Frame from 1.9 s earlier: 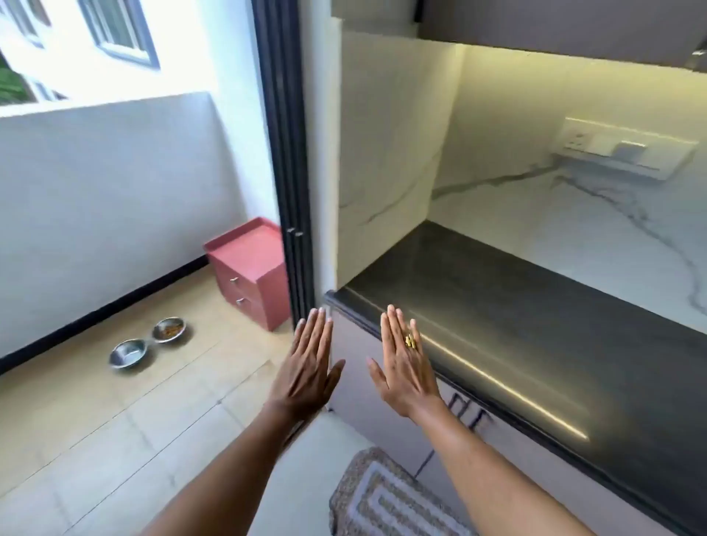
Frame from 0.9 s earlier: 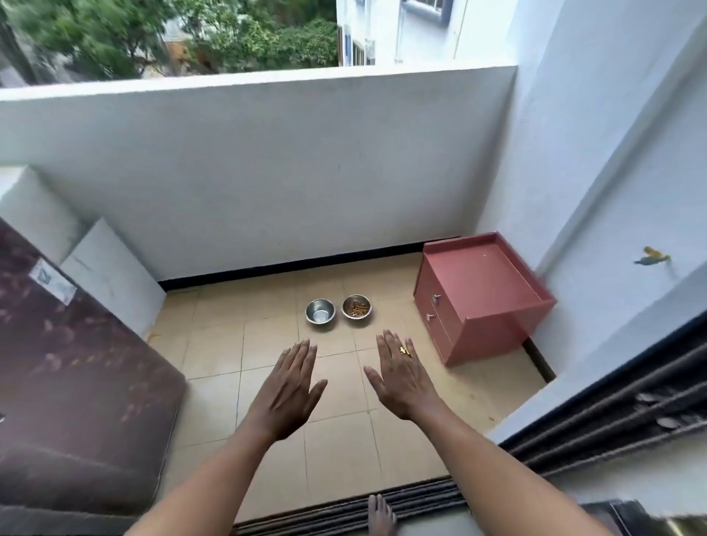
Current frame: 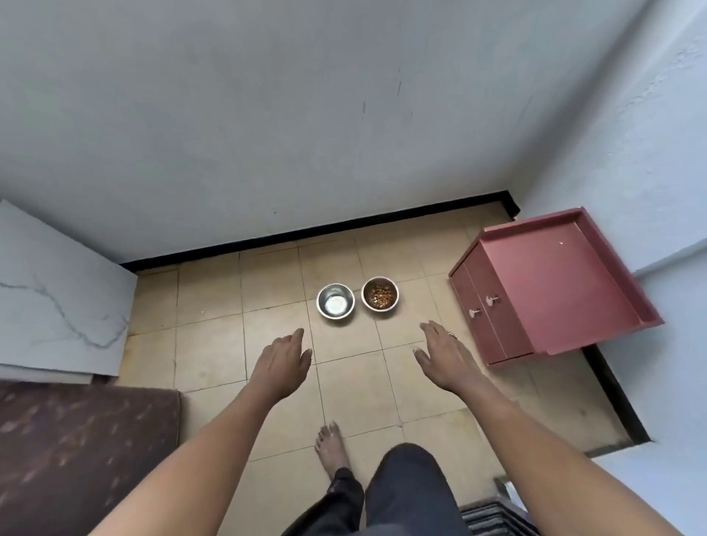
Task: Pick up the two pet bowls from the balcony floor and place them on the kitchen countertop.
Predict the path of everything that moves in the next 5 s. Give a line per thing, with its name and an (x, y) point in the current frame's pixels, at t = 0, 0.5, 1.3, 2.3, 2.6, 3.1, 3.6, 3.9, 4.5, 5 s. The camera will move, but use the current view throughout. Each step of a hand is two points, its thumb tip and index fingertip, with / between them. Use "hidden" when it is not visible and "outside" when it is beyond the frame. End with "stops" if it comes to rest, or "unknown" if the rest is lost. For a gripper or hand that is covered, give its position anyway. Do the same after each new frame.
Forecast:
steel pet water bowl: (336, 302) (336, 302) (333, 304) (365, 246) (369, 249) (434, 346) outside outside hidden hidden
steel pet bowl with kibble: (380, 295) (380, 295) (379, 292) (426, 272) (440, 301) (507, 482) outside outside hidden hidden
left hand: (306, 349)/(298, 336) (323, 307)/(316, 302) (338, 369)/(333, 361) (338, 242)/(340, 246) (340, 237)/(338, 242) (410, 308)/(400, 317) outside outside outside outside
right hand: (417, 348)/(425, 324) (392, 305)/(400, 297) (388, 299)/(391, 306) (442, 282)/(442, 297) (460, 331)/(458, 337) outside outside outside unknown

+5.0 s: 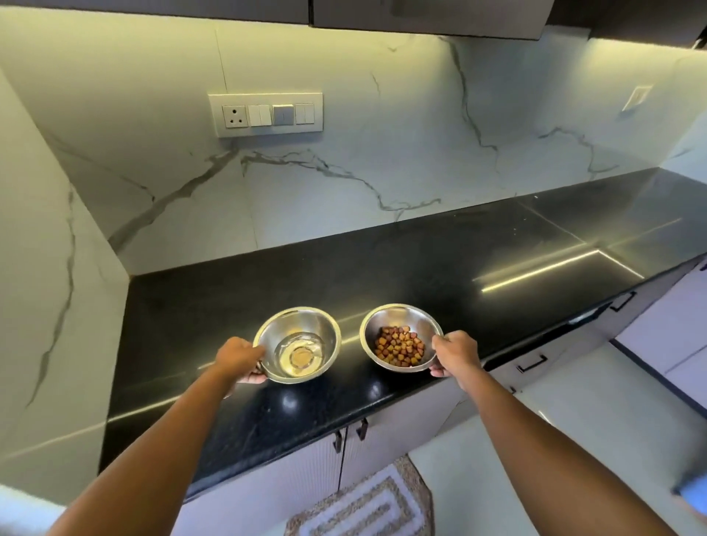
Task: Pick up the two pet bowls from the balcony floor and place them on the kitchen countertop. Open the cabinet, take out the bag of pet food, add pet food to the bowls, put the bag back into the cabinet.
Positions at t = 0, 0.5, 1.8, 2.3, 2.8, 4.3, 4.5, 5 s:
steel pet water bowl: (297, 345) (306, 332) (301, 312) stops
steel pet bowl with kibble: (401, 338) (394, 297) stops
brown cabinet door with instruction sheet: (431, 15) (431, 15) (431, 15) outside outside outside stops
left hand: (262, 356)/(262, 366) (285, 343)/(292, 348) (297, 51)/outside (292, 70)/outside (302, 55)/outside (577, 37)/(578, 11) outside outside
right hand: (437, 341)/(436, 348) (422, 293)/(423, 302) (357, 50)/(355, 8) outside outside (633, 76)/(627, 60) (563, 13)/(555, 9) outside

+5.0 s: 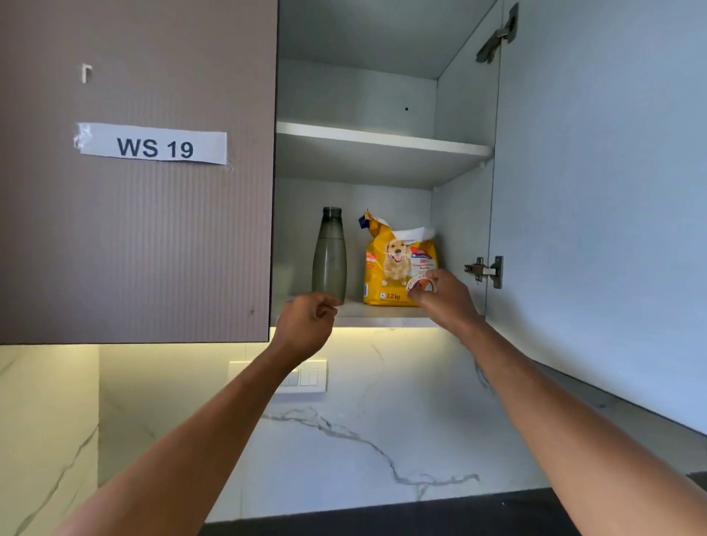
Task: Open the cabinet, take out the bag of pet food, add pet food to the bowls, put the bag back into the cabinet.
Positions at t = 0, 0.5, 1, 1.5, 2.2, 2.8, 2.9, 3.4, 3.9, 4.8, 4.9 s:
yellow pet food bag: (400, 266) (400, 266) (402, 271) (404, 273) (404, 279) outside outside outside outside outside outside
left hand: (324, 310)/(337, 304) (331, 271)/(311, 257) (349, 269)/(321, 257) (343, 265)/(306, 244) (388, 278)/(376, 274) outside outside outside outside outside outside
right hand: (412, 293)/(422, 277) (404, 265)/(420, 271) (404, 272)/(413, 272) (401, 274)/(411, 264) (408, 282)/(421, 272) outside outside outside outside outside outside

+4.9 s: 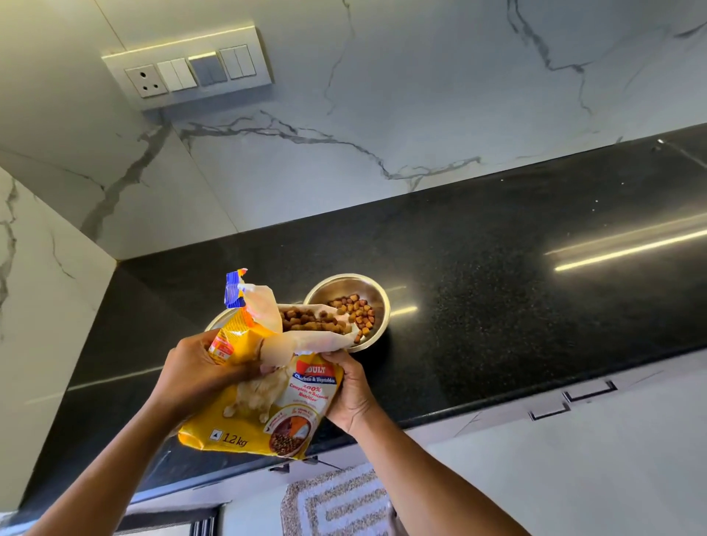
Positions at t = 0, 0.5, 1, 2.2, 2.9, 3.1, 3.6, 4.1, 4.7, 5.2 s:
yellow pet food bag: (271, 384) (270, 378) (271, 377) (268, 372) (265, 377) (263, 379) (261, 381) (261, 374) (267, 376) (192, 327)
left hand: (264, 366)/(251, 344) (270, 354)/(251, 337) (268, 349)/(256, 331) (270, 347)/(255, 326) (268, 354)/(252, 331) (276, 350)/(253, 331) (266, 356)/(250, 336) (264, 352)/(251, 326) (253, 363)/(240, 347) (212, 335)/(174, 285)
right hand: (311, 352)/(298, 344) (315, 345)/(296, 341) (319, 342)/(299, 337) (317, 339)/(298, 335) (320, 343)/(297, 340) (321, 345)/(297, 343) (319, 344)/(297, 342) (315, 338)/(294, 337) (314, 326)/(297, 324) (225, 264)/(226, 249)

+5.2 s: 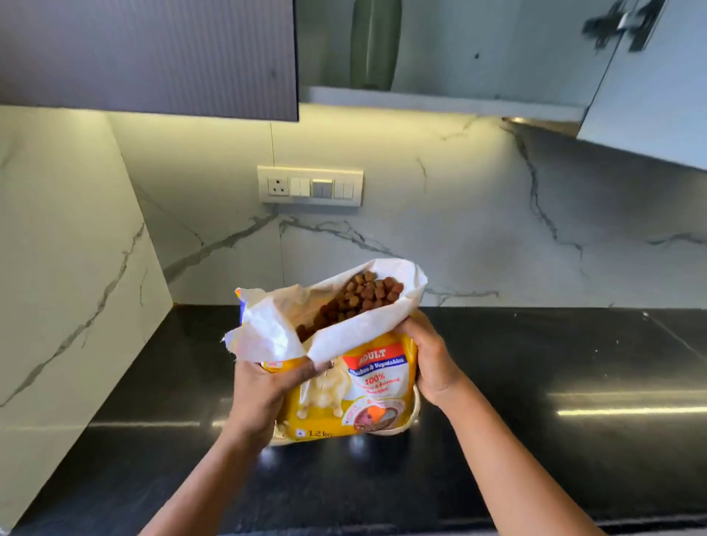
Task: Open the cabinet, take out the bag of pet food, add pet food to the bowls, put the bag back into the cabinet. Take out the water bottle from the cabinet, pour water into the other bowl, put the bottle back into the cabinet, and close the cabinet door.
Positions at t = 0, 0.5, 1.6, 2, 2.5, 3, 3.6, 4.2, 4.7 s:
yellow pet food bag: (337, 359) (366, 279) (506, 20) (495, 32) (489, 35) (496, 29) stops
grey-green translucent water bottle: (376, 40) (376, 40) (376, 40) (376, 40) (376, 40) (376, 40) (381, 13) outside (383, 162)
left hand: (327, 374)/(302, 330) (334, 236)/(341, 241) (493, 51)/(449, 28) (482, 58)/(443, 36) (480, 72)/(448, 46) (377, 20)/(376, 25) (351, 47)/(349, 22) (368, 40)/(377, 24) (340, 143)/(357, 149)
right hand: (380, 321)/(362, 313) (414, 260)/(405, 251) (513, 24)/(515, 23) (486, 69)/(504, 46) (493, 72)/(518, 61) (434, 20)/(440, 40) (360, 22)/(399, 4) outside (349, 180)/(393, 146)

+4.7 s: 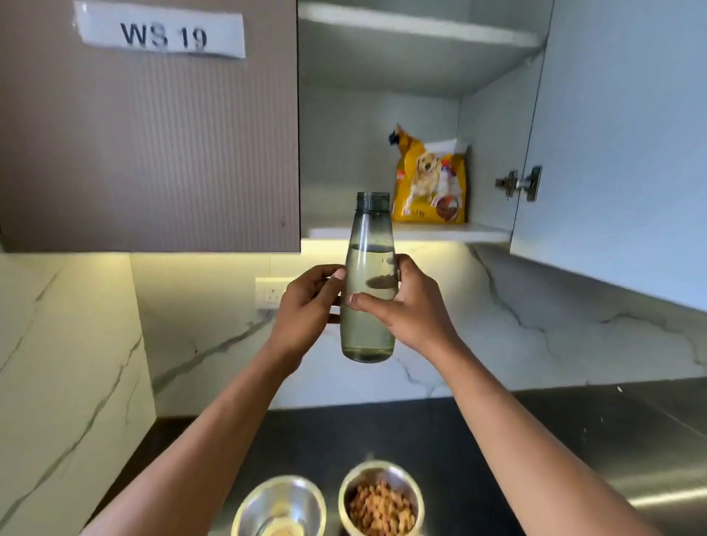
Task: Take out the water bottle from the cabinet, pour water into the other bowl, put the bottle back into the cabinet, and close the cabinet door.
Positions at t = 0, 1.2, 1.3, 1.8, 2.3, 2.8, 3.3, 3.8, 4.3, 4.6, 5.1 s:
grey-green translucent water bottle: (370, 279) (332, 523) (333, 535) outside outside outside outside outside outside outside outside
left hand: (339, 271)/(351, 272) outside outside outside outside outside outside stops
right hand: (348, 297)/(377, 269) outside/(331, 511) outside/(331, 518) outside outside outside outside outside outside outside outside

